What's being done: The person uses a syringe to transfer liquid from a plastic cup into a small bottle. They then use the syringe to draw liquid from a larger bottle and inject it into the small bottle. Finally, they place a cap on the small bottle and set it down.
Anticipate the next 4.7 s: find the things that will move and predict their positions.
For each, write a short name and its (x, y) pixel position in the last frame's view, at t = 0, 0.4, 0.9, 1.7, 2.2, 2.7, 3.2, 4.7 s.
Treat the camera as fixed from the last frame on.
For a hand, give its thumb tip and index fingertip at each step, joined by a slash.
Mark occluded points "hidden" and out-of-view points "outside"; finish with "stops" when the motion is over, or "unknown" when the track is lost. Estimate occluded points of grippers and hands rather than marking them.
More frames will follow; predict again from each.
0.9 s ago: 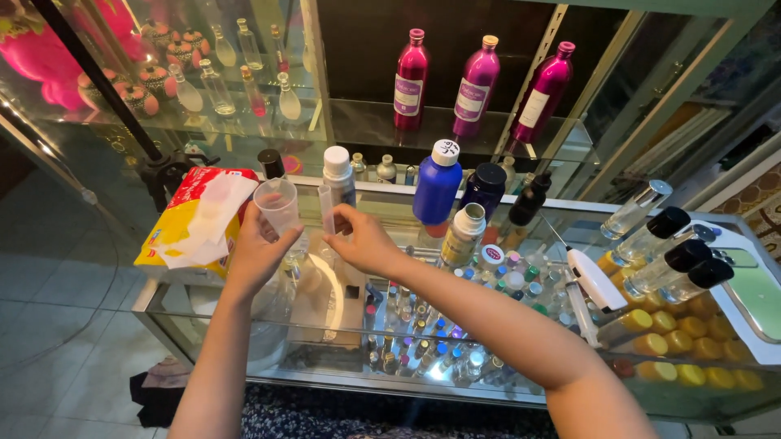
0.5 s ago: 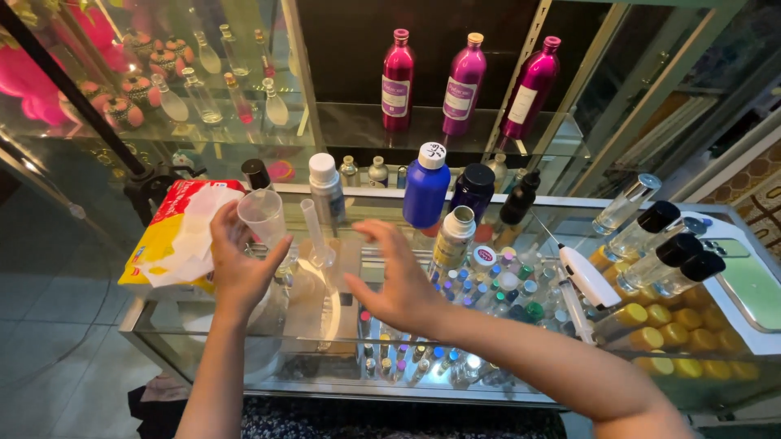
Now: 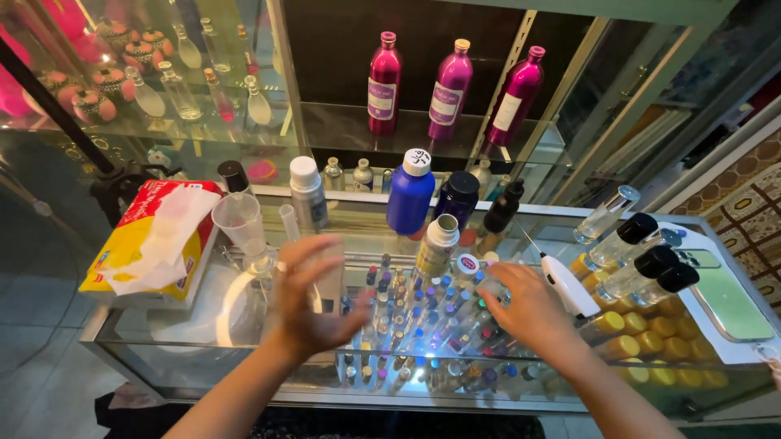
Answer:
small translucent inner plug: (491, 259) (493, 261) (470, 201) (443, 221) hidden hidden hidden (447, 224)
left hand: (370, 290)/(344, 260) (453, 254)/(435, 205) (464, 263)/(445, 216) (459, 259)/(449, 222) stops
right hand: (485, 293)/(487, 273) (493, 276)/(491, 257) (465, 208)/(469, 193) (446, 226)/(438, 211) (443, 228)/(434, 217) (444, 227)/(431, 217) (437, 235)/(429, 217) (469, 227)/(462, 202)

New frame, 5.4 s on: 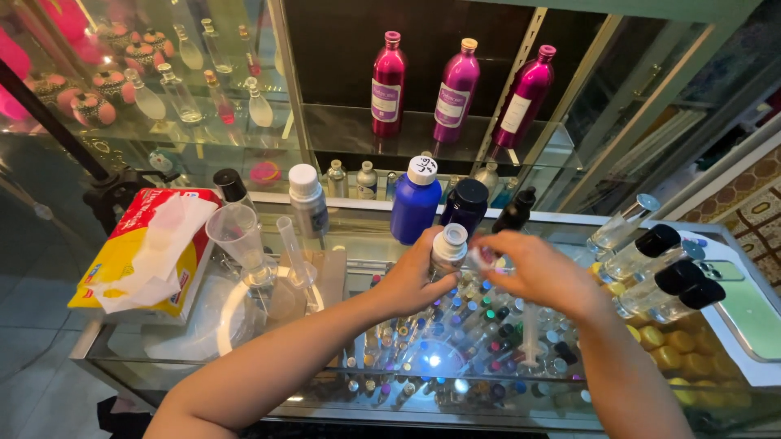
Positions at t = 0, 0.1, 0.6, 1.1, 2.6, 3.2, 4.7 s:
small silver aluminium bottle: (447, 254) (448, 255) (451, 259) (452, 262) (452, 263) (453, 263) (364, 209)
white screw cap with red sticker: (484, 256) (490, 230) (466, 233) (461, 241) (461, 243) (461, 242) (362, 188)
left hand: (463, 277)/(455, 233) (461, 277)/(454, 233) (461, 282)/(460, 237) (463, 283)/(461, 236) (460, 286)/(458, 239) (463, 286)/(459, 237) (380, 225)/(351, 196)
right hand: (486, 277)/(476, 251) (490, 249)/(484, 219) (467, 250)/(460, 221) (474, 248)/(464, 209) (538, 219)/(487, 194) (471, 262)/(473, 193) (493, 230)/(502, 215)

